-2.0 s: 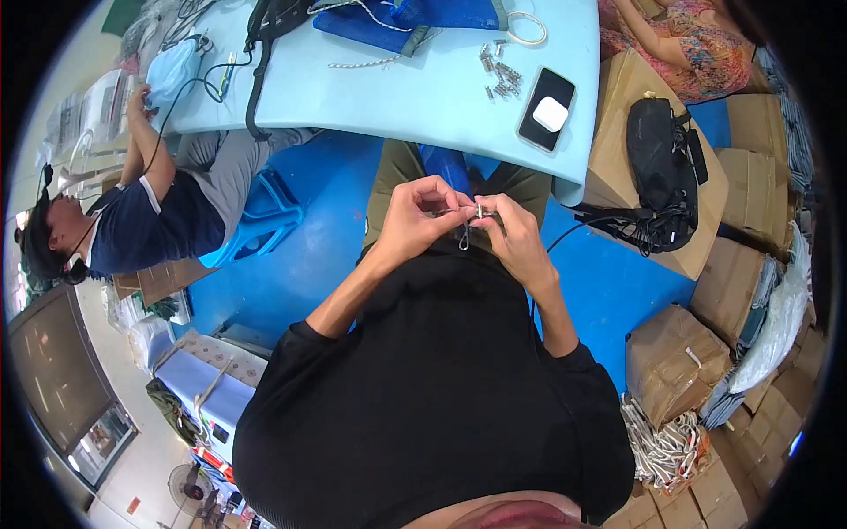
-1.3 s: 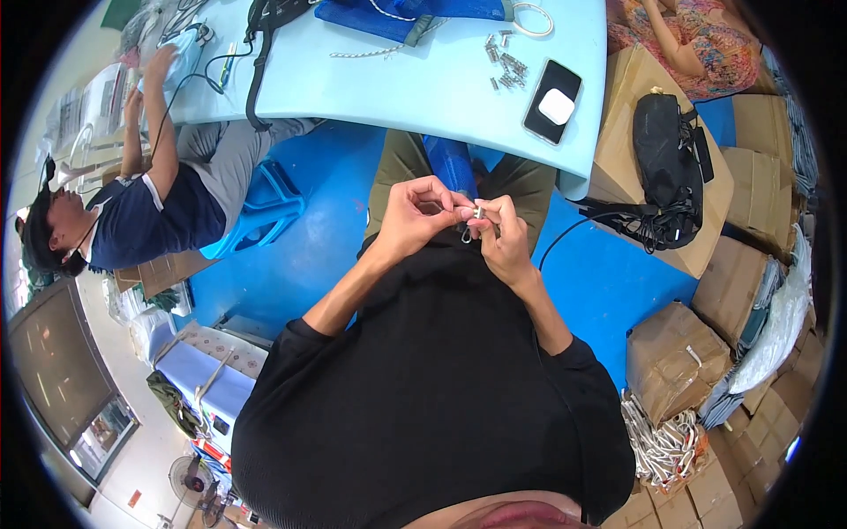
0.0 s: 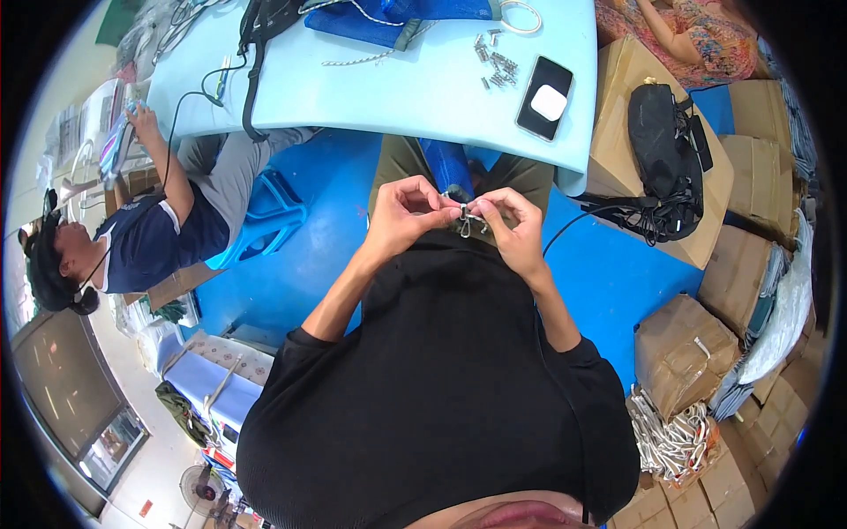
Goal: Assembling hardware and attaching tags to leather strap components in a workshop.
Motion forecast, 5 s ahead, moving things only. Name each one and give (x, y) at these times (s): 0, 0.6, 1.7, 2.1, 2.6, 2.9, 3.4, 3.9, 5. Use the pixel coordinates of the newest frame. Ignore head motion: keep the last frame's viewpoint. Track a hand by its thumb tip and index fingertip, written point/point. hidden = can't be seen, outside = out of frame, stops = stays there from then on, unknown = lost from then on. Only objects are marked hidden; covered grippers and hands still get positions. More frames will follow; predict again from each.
blue mesh drawstring pouch: (446, 167) (448, 161) (459, 161) stops
small metal cord lock: (464, 210) (465, 208) (470, 196) (476, 196) (476, 195) (476, 194) (474, 194) (473, 197) (468, 187)
left hand: (454, 211)/(435, 210) (455, 207)/(436, 209) (458, 210)/(470, 193) (458, 199)/(485, 181) (456, 200)/(482, 184) (454, 201)/(482, 184) (453, 202)/(479, 187) (453, 205)/(478, 187) (454, 196)/(472, 169)
right hand: (477, 206)/(476, 201) (469, 208)/(475, 203) (469, 197)/(488, 208) (480, 192)/(496, 205) (479, 195)/(495, 193) (480, 195)/(495, 193) (478, 196)/(490, 189) (479, 198)/(492, 193) (468, 209)/(479, 182)

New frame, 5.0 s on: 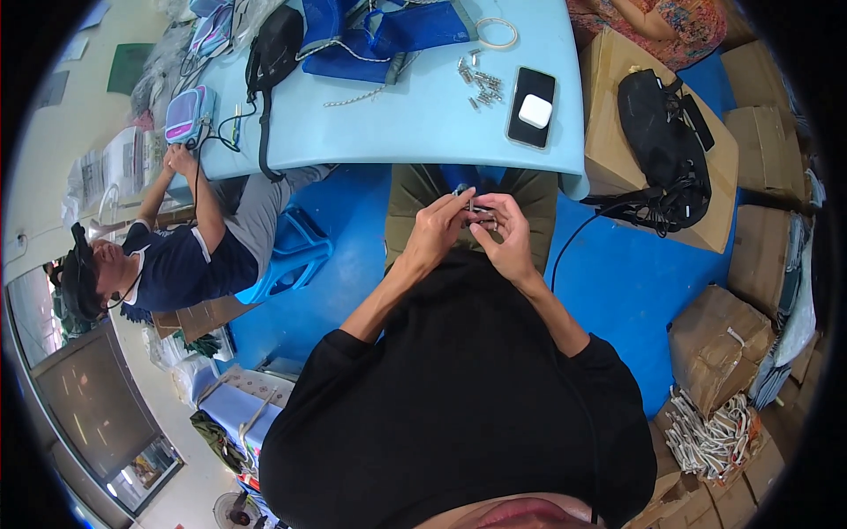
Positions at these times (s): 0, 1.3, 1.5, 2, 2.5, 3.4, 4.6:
small metal cord lock: (471, 205) (473, 229) (474, 232) (475, 231) (471, 231) (470, 234) (475, 226)
left hand: (460, 215)/(472, 187) (466, 233)/(480, 198) (463, 236)/(479, 202) (474, 235)/(481, 209) (465, 231)/(468, 213) (463, 234)/(462, 224) (476, 235)/(478, 217)
right hand: (473, 225)/(480, 199) (476, 238)/(475, 219) (474, 243)/(470, 220) (474, 240)/(471, 223) (471, 237)/(478, 222) (474, 238)/(474, 228) (478, 221)/(489, 207)

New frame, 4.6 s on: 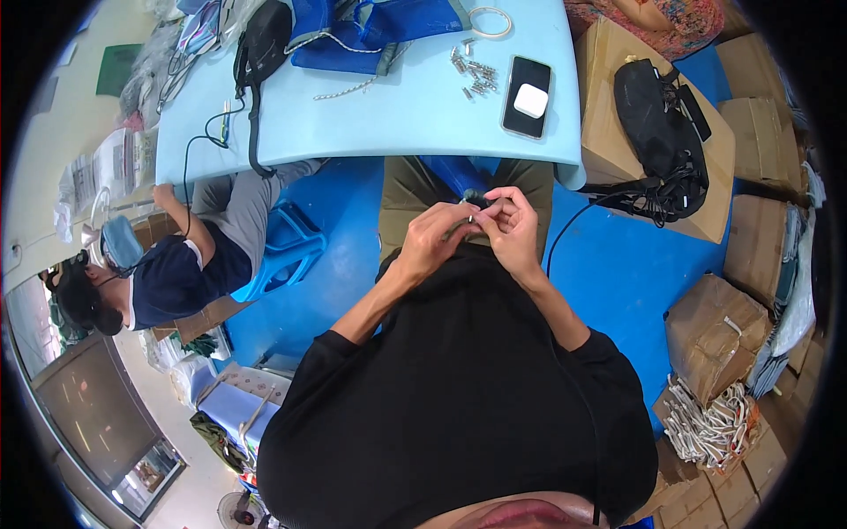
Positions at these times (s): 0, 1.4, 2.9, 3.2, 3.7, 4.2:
blue mesh drawstring pouch: (455, 175) (465, 169) (467, 199) (467, 197) (474, 205) (438, 189)
small metal cord lock: (471, 218) (482, 191) (466, 180) (463, 179) (473, 177) (450, 166)
left hand: (472, 227)/(474, 209) (476, 198)/(480, 182) (474, 189)/(472, 170) (474, 189)/(472, 171) (479, 184)/(479, 168) (459, 176)/(451, 156)
right hand: (474, 213)/(486, 199) (495, 196)/(487, 203) (533, 198)/(531, 201) (532, 195)/(531, 196) (566, 178)/(566, 179) (552, 167)/(554, 165)

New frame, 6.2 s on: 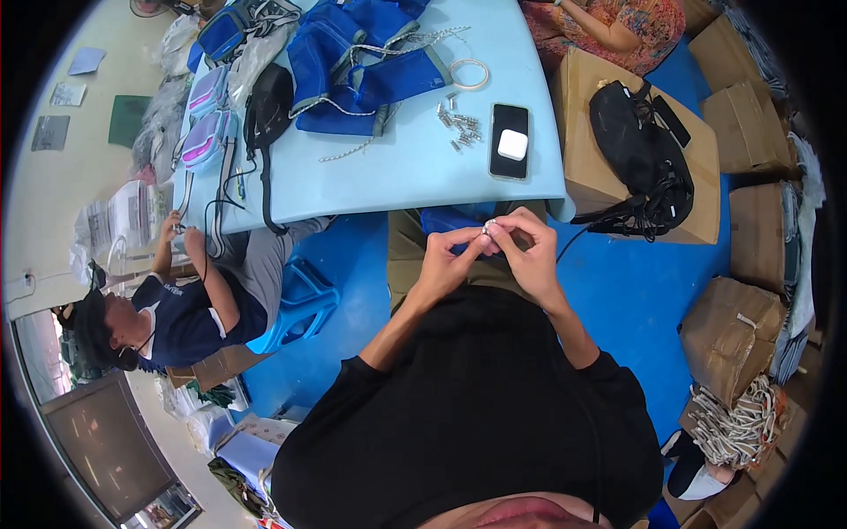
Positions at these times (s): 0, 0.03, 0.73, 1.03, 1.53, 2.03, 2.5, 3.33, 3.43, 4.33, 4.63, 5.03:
blue mesh drawstring pouch: (454, 218) (454, 219) (452, 218) (459, 234) (459, 247) (444, 254) (433, 259) (459, 253) (469, 253) (472, 245) (457, 251) (465, 254)
left hand: (488, 237)/(493, 239) (488, 237)/(493, 238) (490, 241)/(491, 235) (487, 228)/(489, 219) (463, 221)/(466, 201) (446, 227)/(452, 221) (431, 228)/(437, 224) (450, 226)/(454, 230) (457, 227)/(461, 231) (467, 226)/(469, 228) (453, 220)/(450, 217) (466, 217)/(462, 211)
right hand: (495, 226)/(493, 223) (494, 227)/(491, 224) (488, 234)/(489, 224) (498, 221)/(501, 191) (483, 231)/(478, 238) (469, 241)/(461, 236) (438, 250)/(424, 245) (465, 238)/(462, 232) (472, 238)/(470, 234) (481, 224)/(477, 230) (466, 211)/(465, 219) (479, 211)/(476, 220)

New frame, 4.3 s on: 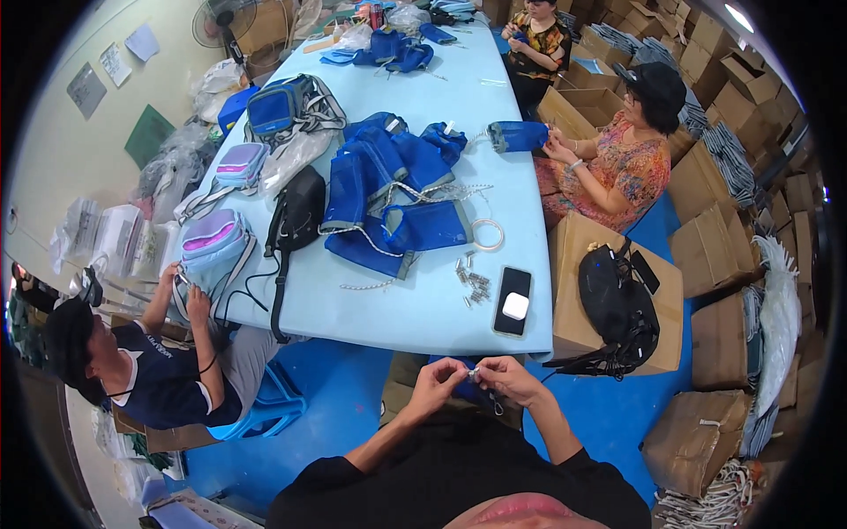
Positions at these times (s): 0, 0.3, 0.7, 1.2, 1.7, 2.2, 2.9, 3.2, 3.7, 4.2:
blue mesh drawstring pouch: (467, 387) (446, 391) (456, 395) (496, 392) (519, 391) (508, 388) (476, 386) (475, 384) (479, 390) (483, 387)
left hand: (465, 371)/(466, 373) (456, 366)/(454, 363) (467, 364)/(465, 359) (494, 380)/(498, 371) (505, 375)/(507, 371) (496, 376)/(499, 373) (482, 368)/(484, 364) (484, 365)/(485, 359) (489, 371)/(488, 366) (487, 364)/(490, 359)
right hand: (478, 371)/(474, 376) (466, 358)/(462, 365) (477, 359)/(472, 366) (500, 372)/(493, 372) (505, 374)/(502, 374) (503, 374)/(497, 375) (488, 361)/(485, 363) (493, 357)/(487, 359) (493, 368)/(490, 365) (494, 356)/(494, 356)

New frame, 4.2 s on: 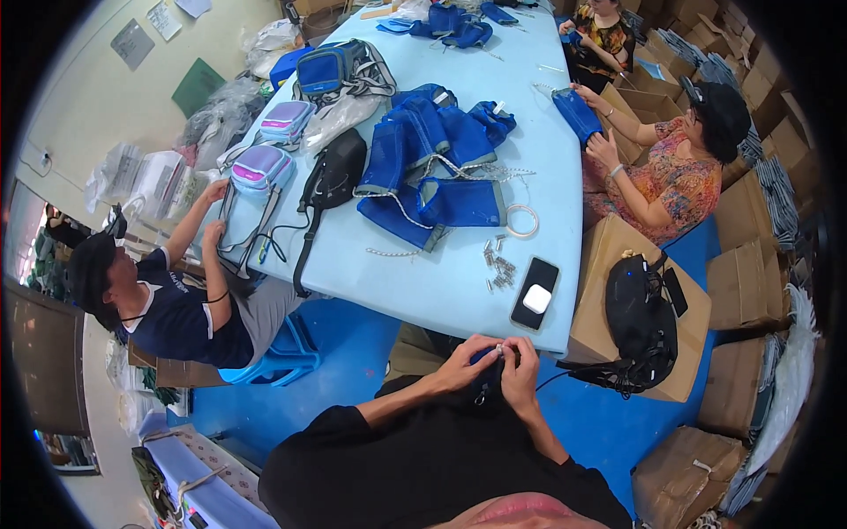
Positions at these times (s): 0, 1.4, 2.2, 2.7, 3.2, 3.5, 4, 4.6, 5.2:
blue mesh drawstring pouch: (486, 376) (459, 377) (515, 75) (520, 90) (520, 90) (520, 90) (520, 90) (520, 90) hidden
blue mesh drawstring pouch: (463, 202) (463, 202) (463, 202) (463, 202) (437, 210) (421, 246) (404, 309) (407, 309) (407, 287)
left hand: (498, 353)/(502, 348) (456, 352)/(455, 357) (470, 152)/(472, 137) (434, 206)/(427, 192) (399, 206)/(394, 203) (364, 237)/(366, 240) (354, 287)/(356, 291) (354, 283)/(356, 284) (353, 268)/(356, 270)
right hand: (506, 346)/(506, 346) (493, 354)/(495, 364) (505, 374)/(512, 385) (517, 342)/(521, 363) (501, 346)/(504, 367) (486, 302)/(497, 285) (522, 271)/(481, 290) (553, 288)/(523, 316) (499, 309)/(501, 327)

